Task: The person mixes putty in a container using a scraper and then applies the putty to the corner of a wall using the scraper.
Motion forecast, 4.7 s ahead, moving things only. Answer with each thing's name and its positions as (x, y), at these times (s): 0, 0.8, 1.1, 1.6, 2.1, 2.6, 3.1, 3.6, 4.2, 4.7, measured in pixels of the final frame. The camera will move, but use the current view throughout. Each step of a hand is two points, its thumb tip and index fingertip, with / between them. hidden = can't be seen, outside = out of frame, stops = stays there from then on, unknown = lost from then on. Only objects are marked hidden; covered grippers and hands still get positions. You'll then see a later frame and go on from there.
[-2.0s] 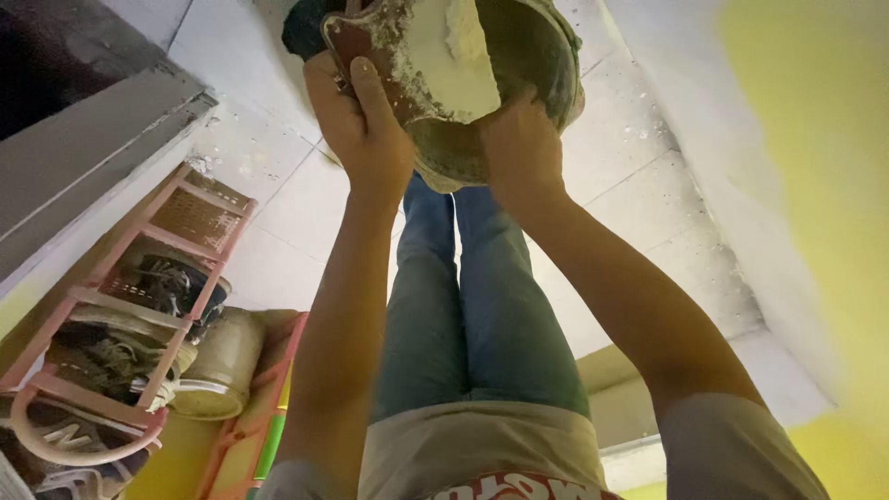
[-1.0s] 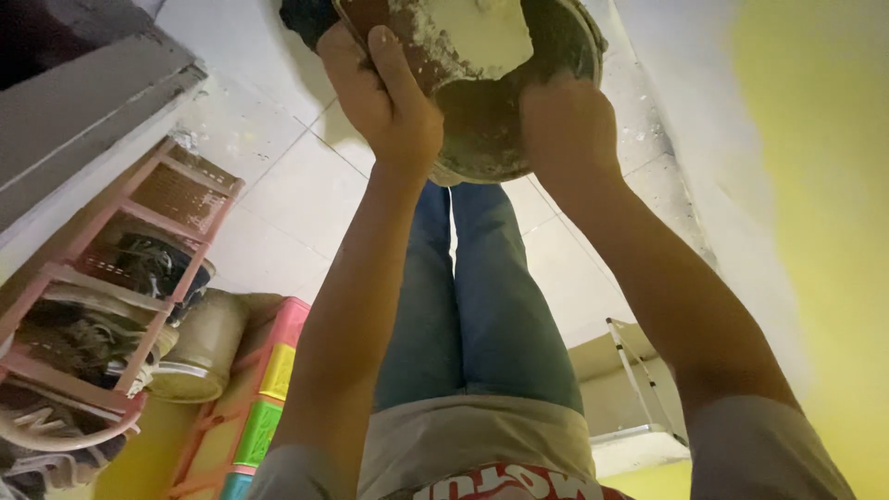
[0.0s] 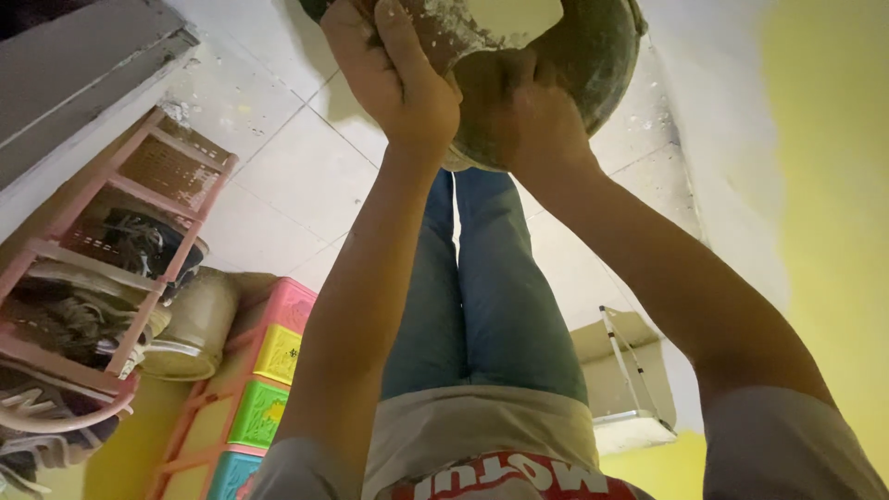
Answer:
putty-covered flat scraper board: (481, 25) (471, 15) (481, 19) (477, 18) (479, 13) (472, 10) (480, 13) (468, 16) (470, 0) (468, 9)
left hand: (386, 13)/outside (391, 15)/outside (390, 15)/outside (403, 24)/(396, 8) (414, 25)/outside (412, 27)/(398, 4) (421, 26)/outside (408, 28)/(399, 3) stops
right hand: (511, 101)/(503, 83) (532, 129)/(528, 117) (534, 105)/(529, 85) (515, 114)/(512, 94) (501, 121)/(496, 102) (486, 132)/(480, 106) (502, 120)/(499, 100) (481, 126)/(478, 112) (517, 111)/(517, 103) (515, 89)/(509, 84)

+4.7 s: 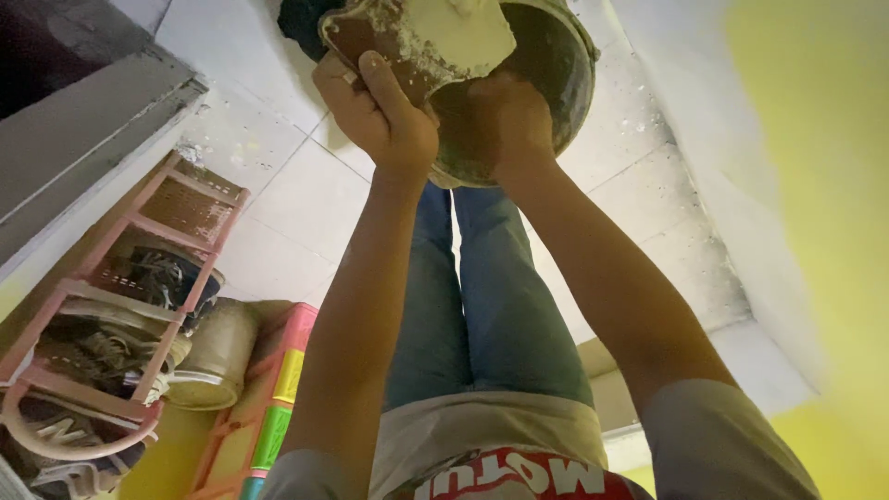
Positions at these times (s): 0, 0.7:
right hand: (491, 105)/(486, 101) (491, 134)/(491, 112)

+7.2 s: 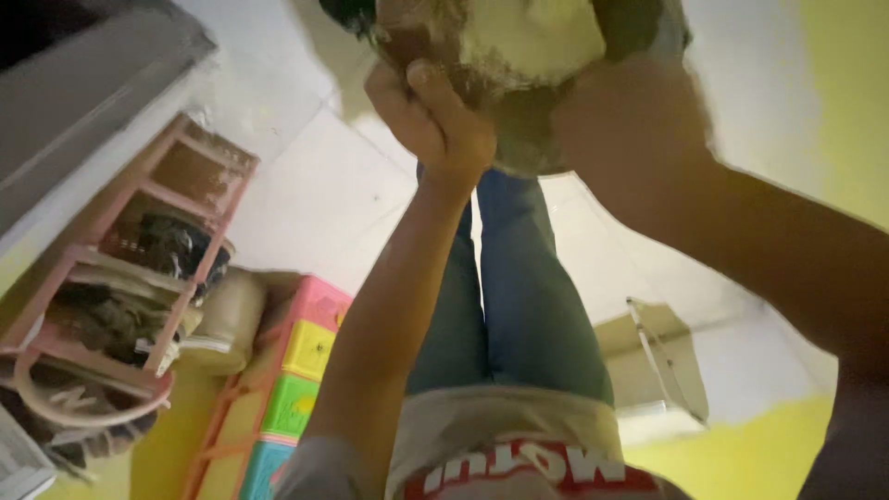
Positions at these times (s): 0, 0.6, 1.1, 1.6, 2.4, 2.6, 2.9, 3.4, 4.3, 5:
putty-covered flat scraper board: (497, 42) (493, 54) (495, 50) (484, 43) (490, 59) (480, 45) (488, 38) (490, 62) (501, 58) (485, 55)
dark round putty bucket: (576, 72) (578, 88) (584, 84) (582, 71) (586, 96) (578, 78) (588, 71) (581, 95) (596, 93) (586, 89)
left hand: (423, 76)/(411, 53) (422, 87)/(410, 61) (422, 74)/(404, 54) (419, 67)/(406, 41) (425, 97)/(416, 66) (414, 79)/(397, 59) (417, 78)/(399, 61) (425, 88)/(406, 70) (485, 90)/(423, 75) (415, 85)/(409, 62)

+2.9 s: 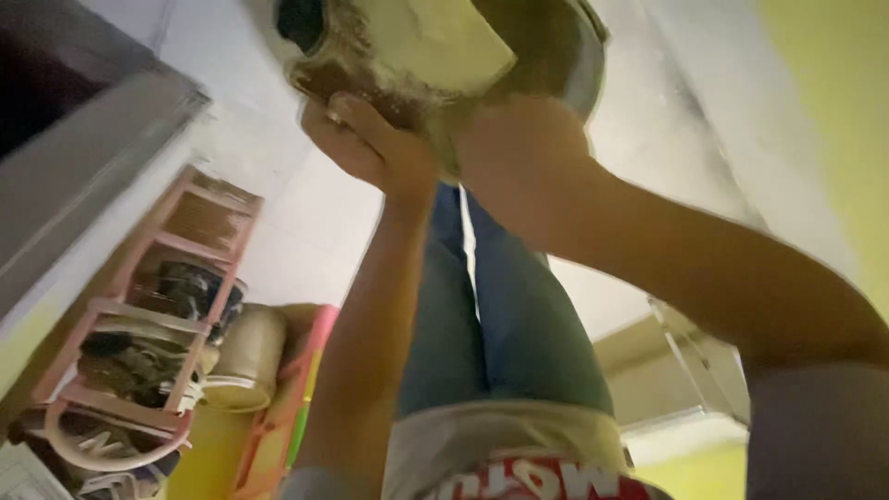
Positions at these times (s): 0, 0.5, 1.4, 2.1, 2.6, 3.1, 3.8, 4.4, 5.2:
putty-covered flat scraper board: (406, 53) (411, 75) (406, 70) (402, 69) (405, 82) (411, 76) (403, 74) (409, 84) (421, 81)
dark round putty bucket: (508, 69) (504, 93) (503, 90) (504, 87) (500, 96) (505, 92) (499, 96) stops
left hand: (341, 100)/(328, 86) (348, 108)/(335, 94) (395, 103)/(336, 96) (335, 107)/(333, 86) (343, 106)/(320, 84) (348, 102)/(325, 78) (340, 99)/(321, 72) (352, 104)/(342, 80) (355, 94)/(343, 74)
right hand: (504, 172)/(502, 167) (501, 124)/(494, 116) (519, 103)/(516, 96) (516, 98)/(514, 92) (515, 110)/(514, 105) (516, 109)/(516, 105) (511, 114)/(515, 109) (508, 126)/(512, 121) (522, 168)/(528, 166)

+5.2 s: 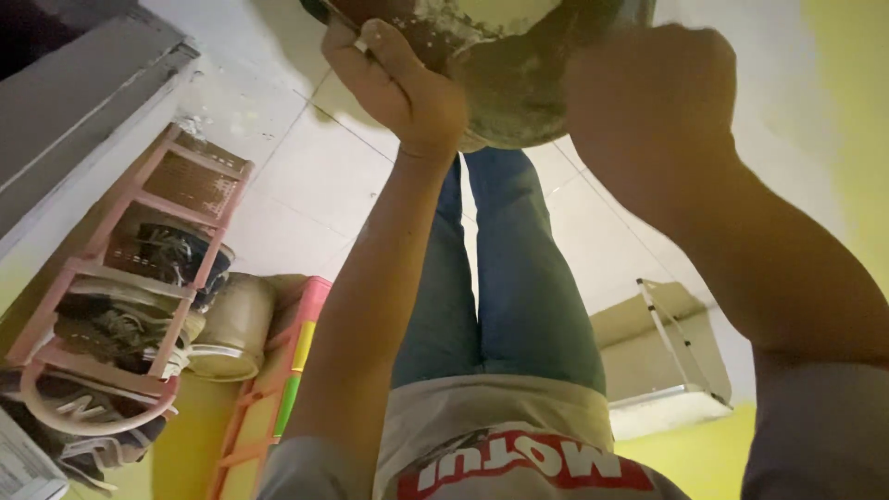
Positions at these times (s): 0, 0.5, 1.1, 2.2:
putty-covered flat scraper board: (451, 21) (432, 23) (433, 8) (449, 2)
dark round putty bucket: (539, 49) (521, 47) (538, 37) (552, 34)
left hand: (378, 30)/(365, 9) (370, 33)/(362, 9) (366, 34)/(345, 12) (443, 34)/(371, 37)
right hand: (551, 128)/(556, 126) (551, 107)/(557, 106) (549, 117)/(557, 118) (544, 151)/(559, 146)

